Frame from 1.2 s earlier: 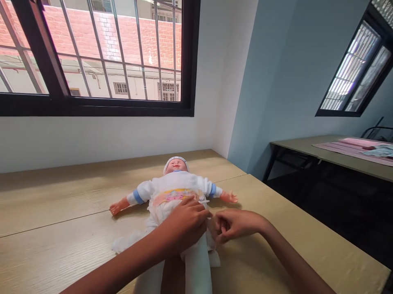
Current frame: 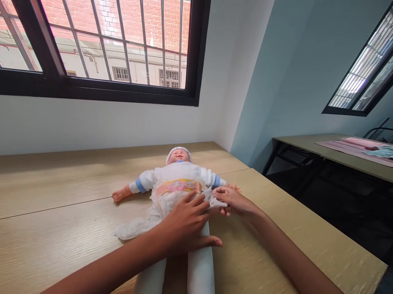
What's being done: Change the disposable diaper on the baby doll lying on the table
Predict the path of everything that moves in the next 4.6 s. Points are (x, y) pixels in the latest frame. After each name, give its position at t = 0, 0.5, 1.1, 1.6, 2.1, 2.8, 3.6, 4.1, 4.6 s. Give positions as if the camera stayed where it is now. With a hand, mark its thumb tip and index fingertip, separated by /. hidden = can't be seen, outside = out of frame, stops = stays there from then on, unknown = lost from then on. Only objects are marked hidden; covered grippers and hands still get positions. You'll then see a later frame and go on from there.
left hand: (224, 252)/(218, 221) (227, 249)/(211, 204) (225, 237)/(208, 220) (221, 227)/(211, 206) (219, 226)/(214, 203) (217, 228)/(212, 228) (230, 243)/(215, 216) (221, 228)/(219, 224) (226, 233)/(219, 221)
right hand: (210, 193)/(213, 197) (209, 204)/(208, 194) (209, 196)/(209, 187) (222, 188)/(216, 182) (216, 193)/(220, 186) (213, 192)/(215, 182) (210, 194)/(208, 184) (198, 187)/(192, 178) (189, 175)/(190, 170)

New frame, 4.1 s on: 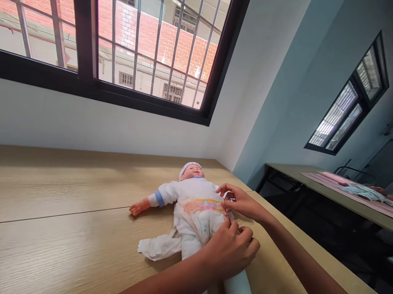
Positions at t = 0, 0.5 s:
right hand: (224, 206)/(217, 197) (225, 193)/(219, 188)

